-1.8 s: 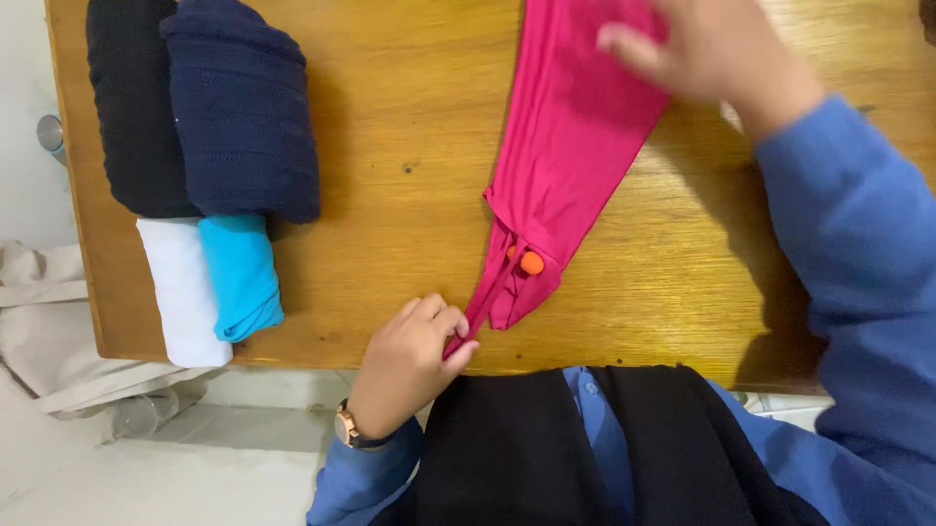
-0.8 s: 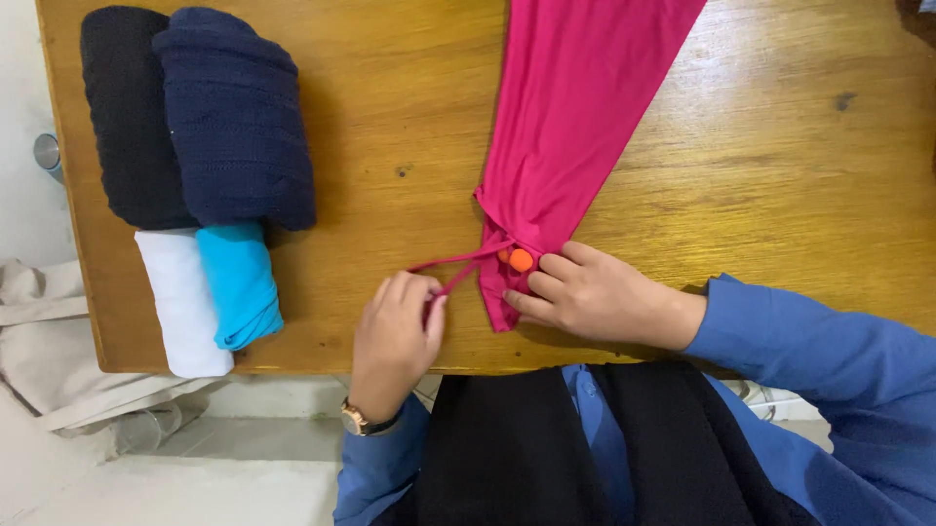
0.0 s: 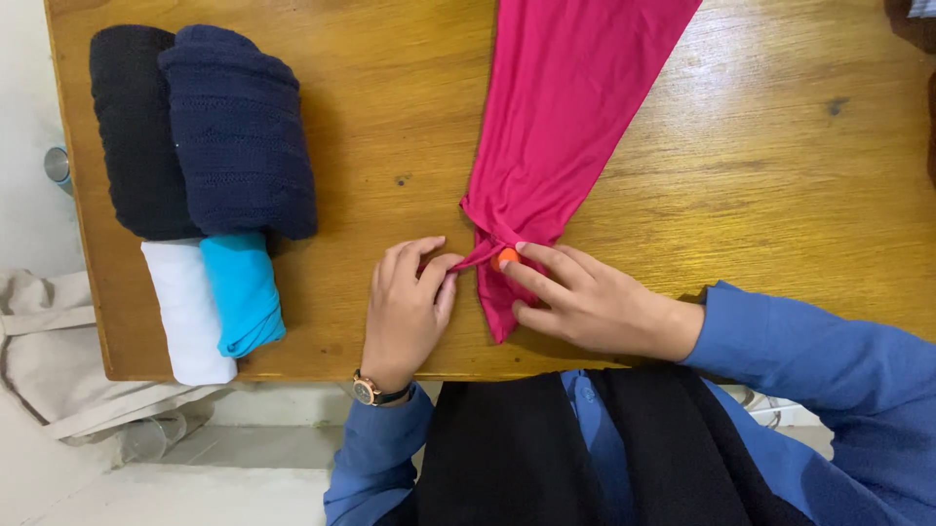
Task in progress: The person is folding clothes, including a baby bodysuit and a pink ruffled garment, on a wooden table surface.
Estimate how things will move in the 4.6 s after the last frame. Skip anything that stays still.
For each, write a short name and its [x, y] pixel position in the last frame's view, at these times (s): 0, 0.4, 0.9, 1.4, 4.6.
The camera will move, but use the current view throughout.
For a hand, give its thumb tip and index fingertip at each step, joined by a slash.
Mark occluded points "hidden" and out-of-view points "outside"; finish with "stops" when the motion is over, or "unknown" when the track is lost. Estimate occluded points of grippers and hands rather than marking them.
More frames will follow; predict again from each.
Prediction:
pink garment with strap: [563, 124] [569, 110] [568, 86] [567, 78] [636, 132]
left hand: [453, 278]/[453, 255] [434, 272]/[436, 255] [402, 189]/[400, 179] [418, 142]/[397, 88] [581, 281]/[600, 250]
right hand: [545, 317]/[523, 298] [535, 308]/[531, 287] [602, 72]/[606, 70] [635, 67]/[652, 13] unknown

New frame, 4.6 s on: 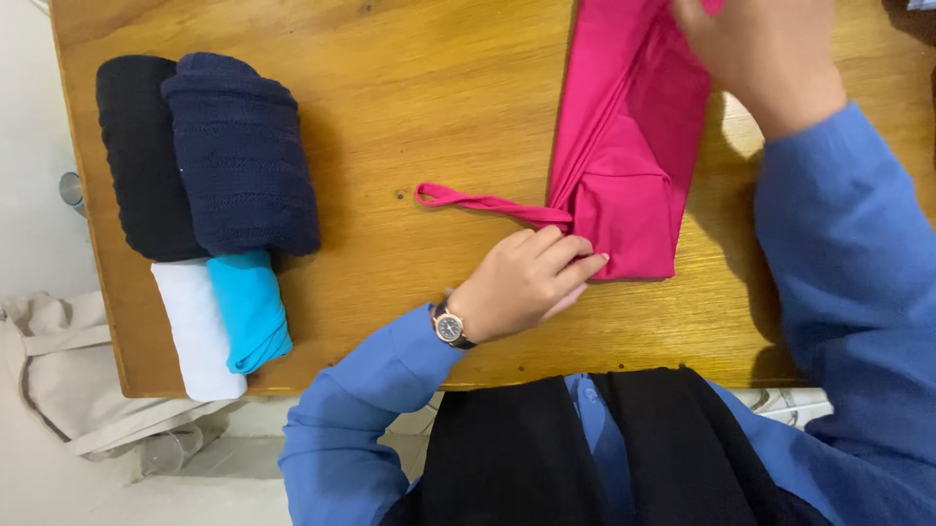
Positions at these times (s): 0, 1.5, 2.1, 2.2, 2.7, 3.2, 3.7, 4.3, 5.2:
pink garment with strap: [632, 139] [642, 114] [648, 111] [647, 111] [641, 118] [641, 114] [636, 131] stops
left hand: [583, 288]/[600, 258] [569, 162]/[557, 135] [582, 203]/[602, 180] [582, 199]/[603, 178] [585, 172]/[583, 142] [600, 200]/[613, 156] [595, 207]/[598, 173] [602, 211]/[620, 161] [610, 195]/[636, 139]

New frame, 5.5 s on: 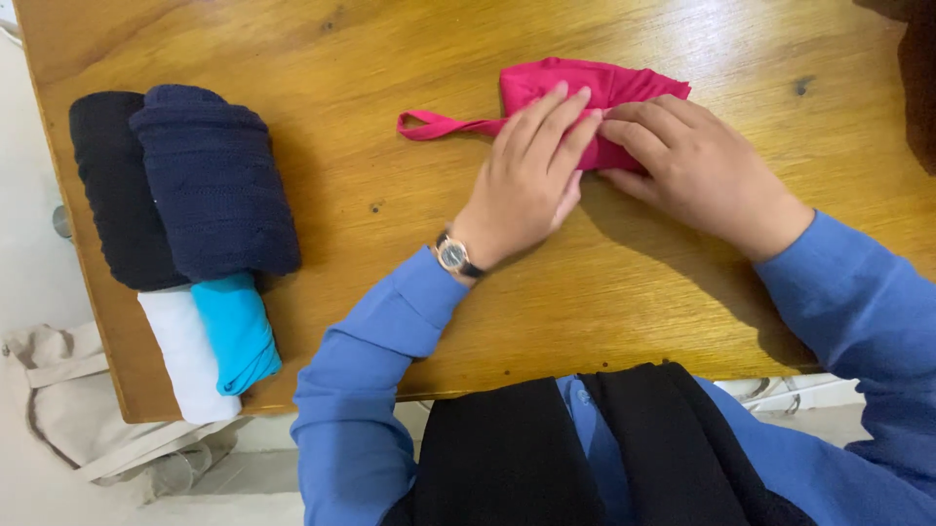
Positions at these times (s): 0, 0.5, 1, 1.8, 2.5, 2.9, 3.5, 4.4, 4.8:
pink garment with strap: [594, 111] [565, 122] [550, 165] [569, 200] [556, 188] [566, 182] [552, 203] [465, 166] [461, 141]
left hand: [579, 180]/[594, 121] [563, 177]/[555, 143] [552, 167]/[566, 149] [574, 243]/[592, 201] [563, 227]/[581, 185] [581, 200]/[584, 173] [574, 245]/[581, 217] [458, 193]/[481, 165] [458, 152]/[492, 118]
right hand: [611, 178]/[603, 125] [590, 165]/[599, 113] [564, 210]/[577, 158] [591, 145]/[604, 68] [616, 175]/[594, 166] [602, 153]/[602, 174] [617, 168]/[595, 162] [621, 111]/[605, 129] [596, 168]/[573, 149]

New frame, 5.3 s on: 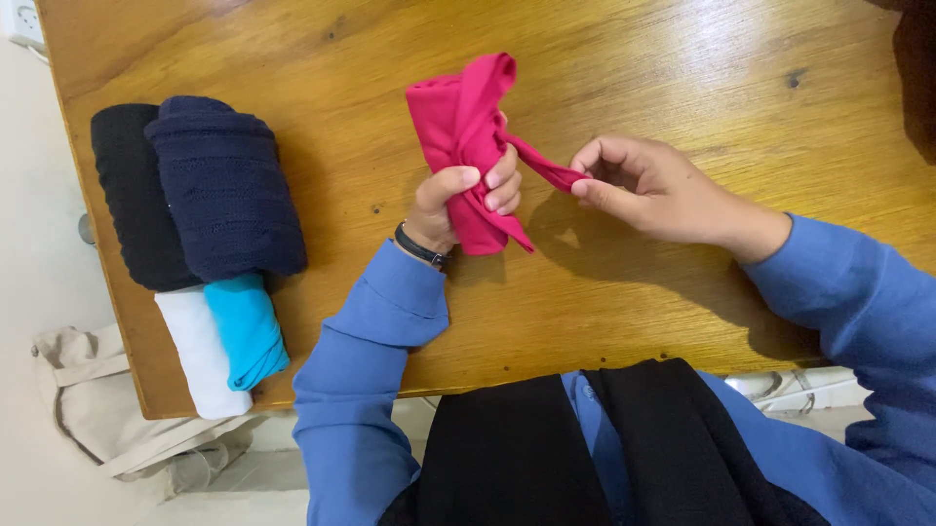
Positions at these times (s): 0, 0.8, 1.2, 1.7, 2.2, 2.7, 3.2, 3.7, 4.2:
pink garment with strap: [471, 153] [527, 164] [555, 175] [547, 192] [539, 194] [514, 153] [560, 169] [558, 156] [556, 168]
left hand: [468, 175]/[503, 131] [548, 192]/[529, 141] [551, 187]/[523, 170] [551, 221]/[553, 167] [553, 237]/[550, 189] [509, 181]/[490, 151] [557, 205]/[533, 177] [565, 206]/[558, 171] [572, 218]/[574, 161]
right hand: [579, 193]/[573, 188] [556, 257]/[585, 233] [570, 239]/[572, 228] [579, 233]/[588, 214] [573, 226]/[588, 205] [587, 224]/[600, 207] [581, 263]/[592, 246] [572, 212]/[574, 195] [583, 185]/[590, 174]

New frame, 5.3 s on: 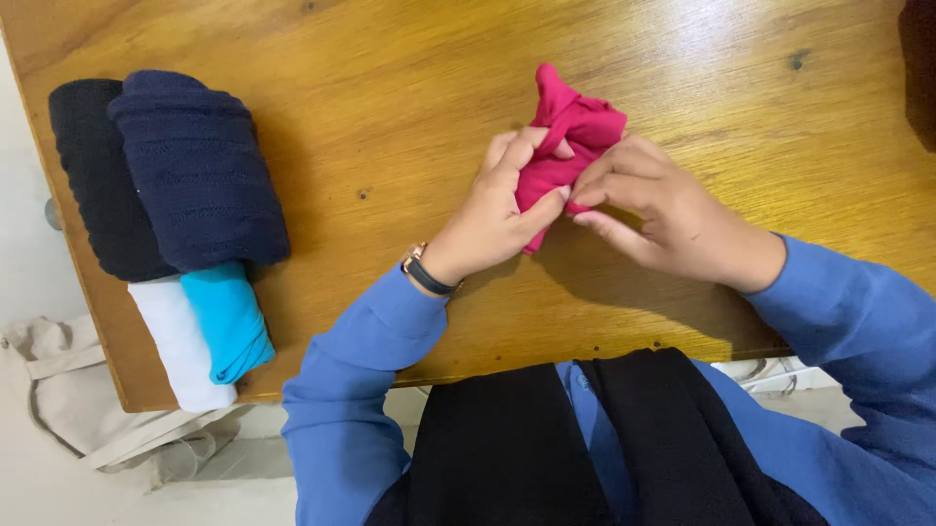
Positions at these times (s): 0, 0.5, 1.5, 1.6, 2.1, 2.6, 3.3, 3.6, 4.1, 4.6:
pink garment with strap: [563, 153] [506, 127] [556, 150] [564, 153] [548, 151] [555, 139] [576, 153] [573, 166] [581, 174] [581, 192]
left hand: [561, 197]/[564, 146] [476, 158]/[515, 79] [555, 196]/[545, 145] [560, 198]/[550, 152] [573, 187]/[546, 142] [570, 180]/[551, 146] [550, 184]/[564, 168] [548, 176]/[555, 169] [551, 180]/[564, 178] [563, 189]/[570, 186]
right hand: [583, 226]/[578, 210] [652, 166]/[664, 185] [571, 256]/[568, 245] [573, 240]/[573, 232] [571, 172]/[580, 155] [584, 170]/[581, 159] [598, 163]/[599, 145] [595, 171]/[589, 154] [617, 187]/[609, 166] [600, 191]/[602, 171]

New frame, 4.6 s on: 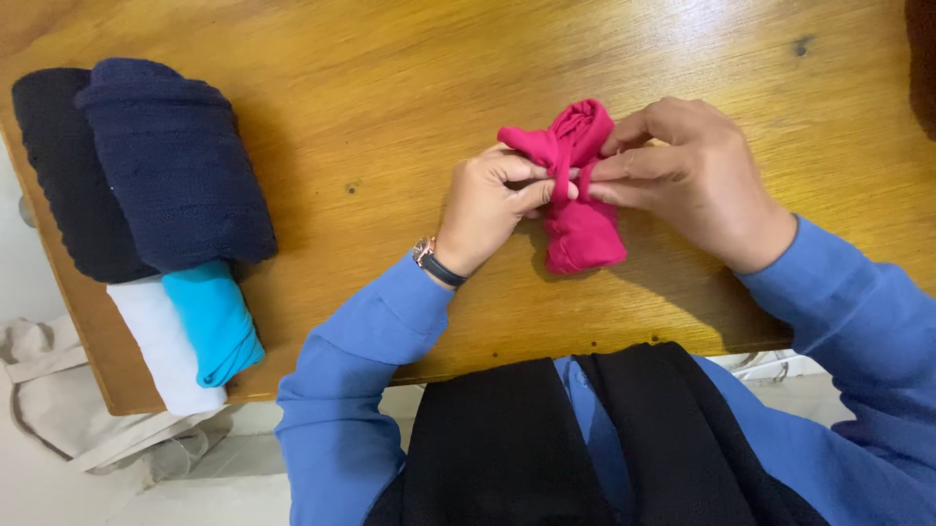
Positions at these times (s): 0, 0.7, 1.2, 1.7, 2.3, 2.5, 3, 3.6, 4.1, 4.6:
pink garment with strap: [576, 187] [571, 182] [568, 186] [556, 198] [559, 185] [555, 182] [555, 188] [579, 192] [561, 196] [537, 170]
left hand: [558, 184]/[565, 180] [559, 185]/[560, 179] [553, 185]/[549, 184] [545, 199]/[554, 188] [584, 218]/[552, 160] [577, 219]/[563, 161] [566, 179]/[583, 170] [601, 226]/[590, 192] [581, 176]/[563, 109] [547, 150]/[523, 93]
right hand: [596, 186]/[597, 166] [589, 192]/[585, 168] [572, 198]/[551, 167] [576, 201]/[580, 165] [585, 196]/[593, 179] [582, 202]/[585, 190] [580, 224]/[581, 207] [596, 271]/[561, 258] [594, 270]/[570, 257] [565, 221]/[575, 212]

